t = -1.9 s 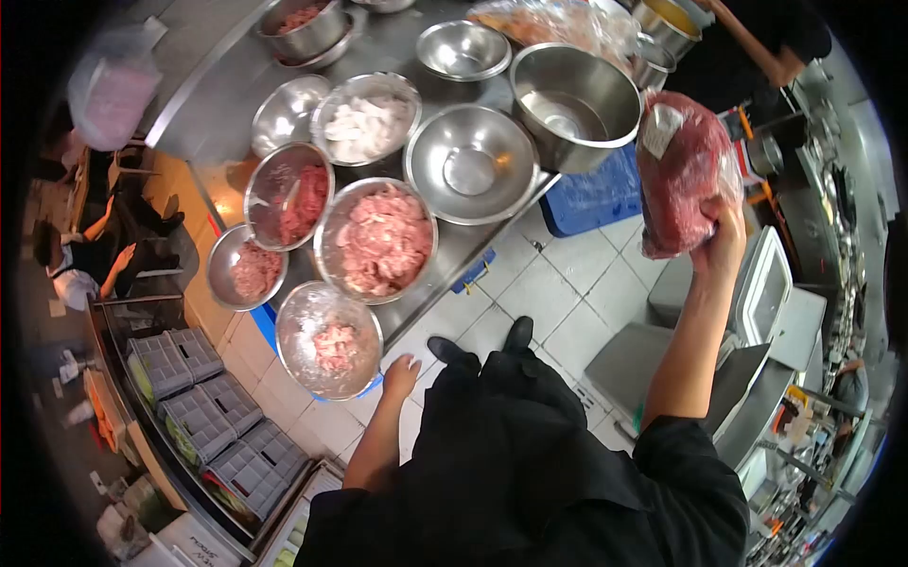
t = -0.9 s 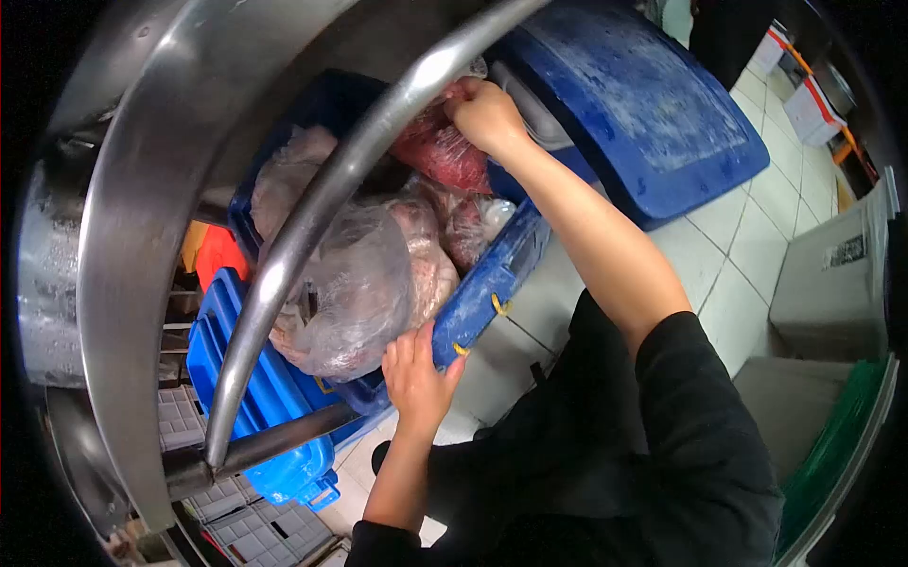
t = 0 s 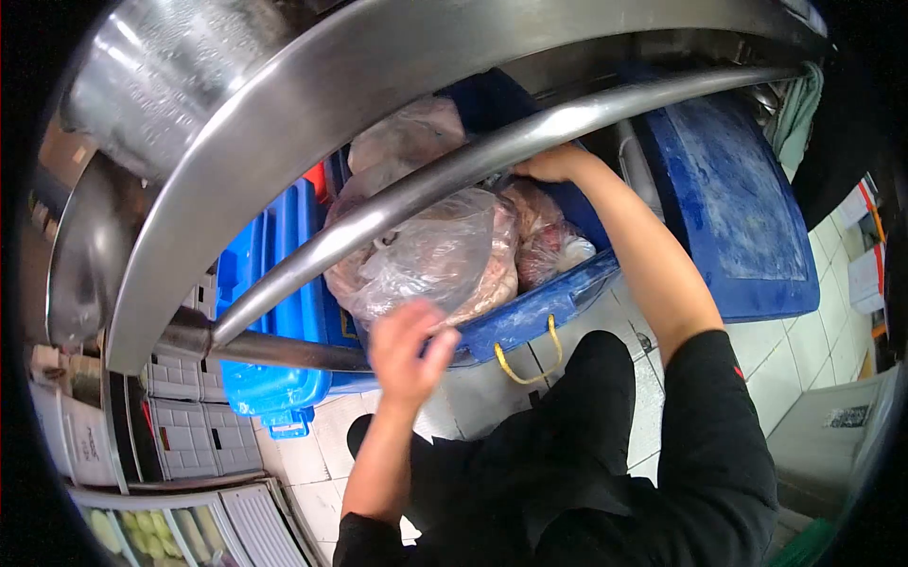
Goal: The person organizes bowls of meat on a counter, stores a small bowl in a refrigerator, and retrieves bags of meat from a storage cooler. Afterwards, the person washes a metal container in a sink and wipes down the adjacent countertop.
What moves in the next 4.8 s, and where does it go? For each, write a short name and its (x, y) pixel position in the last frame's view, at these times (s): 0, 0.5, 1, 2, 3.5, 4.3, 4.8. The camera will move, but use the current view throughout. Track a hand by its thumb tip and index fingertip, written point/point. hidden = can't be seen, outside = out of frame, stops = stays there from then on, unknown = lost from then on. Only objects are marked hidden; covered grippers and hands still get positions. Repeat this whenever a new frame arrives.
clear plastic bag of pale meat: (414, 255) (419, 254) (476, 206) (501, 139) (523, 159) hidden hidden
dark blue cooler lid: (726, 201) (726, 201) (726, 201) (726, 201) (740, 212) (496, 214) (466, 214)
left hand: (459, 348)/(430, 307) (378, 230)/(358, 211) (470, 109)/(460, 103) (502, 150)/(490, 142) (677, 190)/(662, 168) (382, 360)/(350, 319) (409, 323)/(378, 293)
right hand: (508, 173)/(509, 155) (435, 280)/(474, 214) (493, 179)/(512, 167) (644, 182)/(647, 158) (829, 326)/(821, 319) (675, 205)/(689, 190) (638, 222)/(649, 195)

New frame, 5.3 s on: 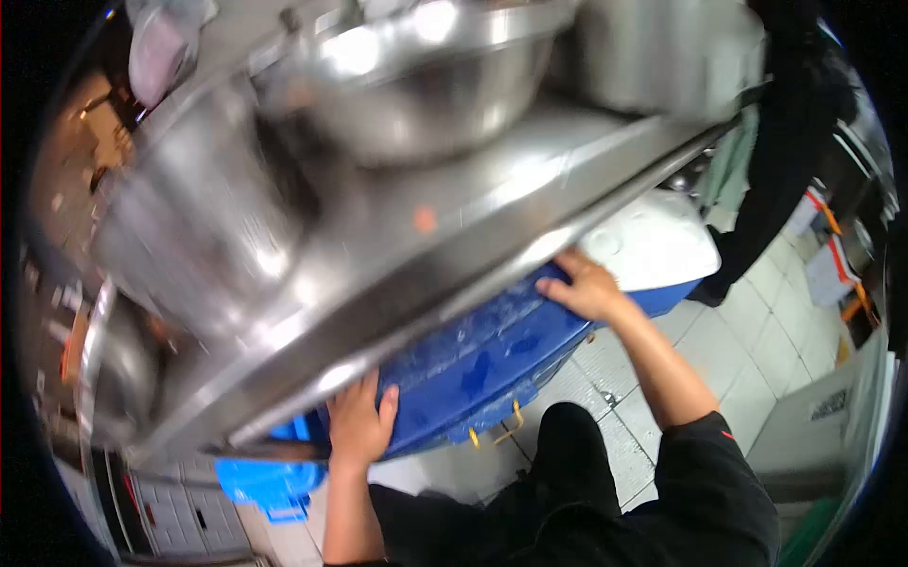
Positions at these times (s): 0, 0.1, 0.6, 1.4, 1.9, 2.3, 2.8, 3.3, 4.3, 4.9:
dark blue cooler lid: (461, 354) (467, 361) (469, 375) (469, 375) (469, 375) (469, 375) (469, 375) (469, 375) (469, 375) hidden
deep stainless steel pot: (660, 54) (660, 54) (660, 54) (678, 42) (683, 35) (665, 21) outside (822, 76) (878, 184) (825, 59)
left hand: (394, 392)/(373, 364) (392, 393)/(370, 369) outside/(384, 541) (231, 101)/(224, 120) (225, 99)/(215, 131) (218, 107)/(212, 131) (225, 73)/(219, 89) unknown
right hand: (543, 287)/(550, 248) (543, 286)/(555, 246) (728, 314)/(736, 262) outside (784, 3)/outside (783, 9)/outside outside unknown

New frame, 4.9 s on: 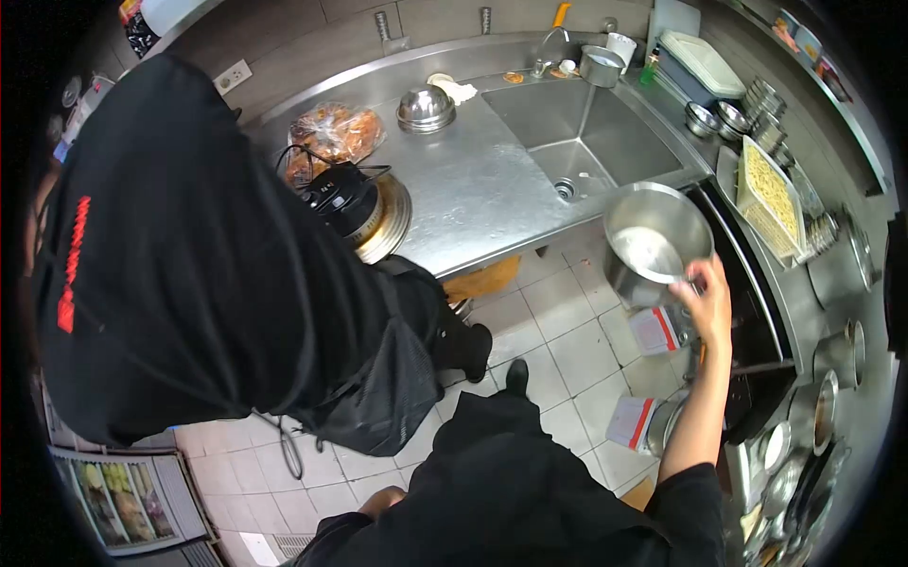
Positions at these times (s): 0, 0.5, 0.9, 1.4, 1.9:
deep stainless steel pot: (655, 242) (577, 139) (539, 142) (528, 141) (528, 141)
left hand: (412, 498)/(411, 492) (475, 402)/(473, 413) (567, 419)/(566, 432) (605, 379)/(603, 391) (571, 454)/(571, 459)
right hand: (678, 289)/(693, 276) (594, 141)/(599, 138) (548, 144)/(552, 141) (547, 162)/(545, 157) (515, 133)/(510, 129)

